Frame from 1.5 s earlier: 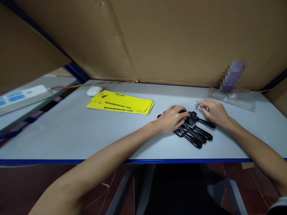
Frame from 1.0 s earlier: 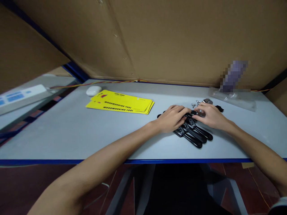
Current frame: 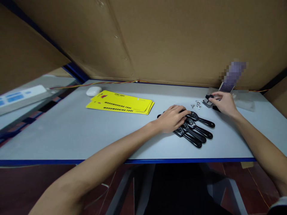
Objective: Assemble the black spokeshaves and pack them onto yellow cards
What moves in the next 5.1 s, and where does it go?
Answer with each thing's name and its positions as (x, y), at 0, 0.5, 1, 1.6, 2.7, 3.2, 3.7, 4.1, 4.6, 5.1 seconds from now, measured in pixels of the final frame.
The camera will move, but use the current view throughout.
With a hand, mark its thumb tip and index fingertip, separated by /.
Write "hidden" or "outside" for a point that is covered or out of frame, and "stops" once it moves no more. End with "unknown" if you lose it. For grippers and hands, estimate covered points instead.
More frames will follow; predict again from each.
black cap iron: (209, 97) (213, 98) (218, 107) (216, 107) (217, 108) (217, 107) (217, 108) hidden hidden hidden
left hand: (184, 118)/(190, 114) (184, 118)/(190, 114) (184, 117)/(190, 114) (184, 117)/(192, 112) (184, 118)/(190, 114) (184, 118)/(190, 114) (184, 118)/(190, 114) (184, 118)/(190, 114) (187, 119)/(191, 114) (192, 132)/(199, 126)
right hand: (209, 99)/(210, 96) (213, 99)/(213, 99) (218, 106)/(221, 106) (215, 110)/(217, 107) (215, 111)/(217, 107) (216, 109)/(217, 105) (215, 111)/(215, 107) (207, 106)/(205, 102) (208, 102)/(206, 101) (206, 105)/(202, 101)

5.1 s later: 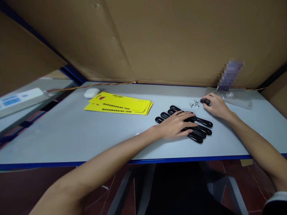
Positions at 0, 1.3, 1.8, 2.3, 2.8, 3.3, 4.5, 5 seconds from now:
black spokeshave: (191, 116) (186, 110) (185, 110) (183, 111) (185, 113) (188, 114) stops
black spokeshave: (189, 122) (183, 118) (181, 118) (182, 121) stops
slotted steel blade: (205, 101) (205, 101) (205, 100) (192, 110) (191, 109) (189, 110) stops
left hand: (191, 131)/(197, 125) (189, 122)/(185, 110) (187, 120)/(184, 107) (178, 110)/(176, 110) (180, 114)/(182, 112) (182, 117)/(183, 112) (182, 117)/(184, 109) (181, 117)/(186, 107)
right hand: (204, 104)/(200, 101) (205, 104)/(202, 102) (206, 103)/(203, 101) (192, 114)/(189, 114) (193, 114)/(188, 114) (193, 110)/(186, 111) (193, 109)/(187, 110) (217, 102)/(216, 93)

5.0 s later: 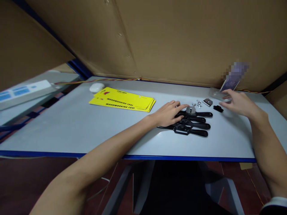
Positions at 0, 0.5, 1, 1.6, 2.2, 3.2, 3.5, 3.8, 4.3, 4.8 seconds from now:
black cap iron: (218, 108) (217, 106) (189, 110) stops
left hand: (183, 116)/(188, 106) (183, 115)/(187, 106) (182, 115)/(184, 112) (182, 117)/(182, 116) (183, 118)/(187, 113) (184, 118)/(189, 115) stops
right hand: (220, 103)/(219, 94) (220, 108)/(216, 101) (193, 113)/(191, 114) (194, 111)/(192, 113) (198, 108)/(194, 107) (199, 108)/(193, 110) (198, 109)/(194, 111) (199, 106)/(192, 106) (198, 108)/(192, 106) (196, 108)/(187, 106)

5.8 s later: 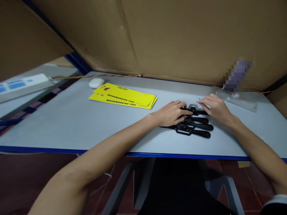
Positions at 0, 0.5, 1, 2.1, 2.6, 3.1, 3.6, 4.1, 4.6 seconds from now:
small silver screw: (199, 102) (193, 109) stops
right hand: (201, 103)/(197, 105) (196, 109)/(191, 113) (196, 108)/(191, 111) (194, 109)/(190, 110) (194, 110)/(189, 112) (194, 111)/(189, 110) (192, 112)/(193, 109) (193, 111)/(194, 110) (193, 111)/(196, 114)

